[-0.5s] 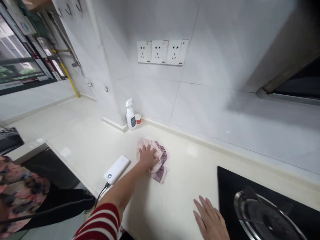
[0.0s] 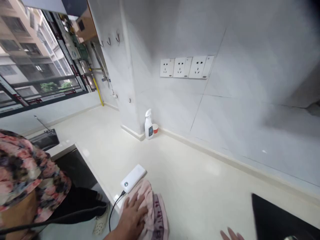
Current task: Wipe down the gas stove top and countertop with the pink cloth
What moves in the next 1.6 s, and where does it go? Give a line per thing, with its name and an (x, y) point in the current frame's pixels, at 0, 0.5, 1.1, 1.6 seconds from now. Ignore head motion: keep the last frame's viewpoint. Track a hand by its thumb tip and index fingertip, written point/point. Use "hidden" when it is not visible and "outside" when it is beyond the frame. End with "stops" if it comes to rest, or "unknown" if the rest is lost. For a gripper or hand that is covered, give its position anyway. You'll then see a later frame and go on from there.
pink cloth: (147, 212) (148, 207) (186, 232) (159, 208)
left hand: (139, 217)/(148, 208) (157, 202)/(157, 186) outside/(193, 215) (145, 210)/(146, 195)

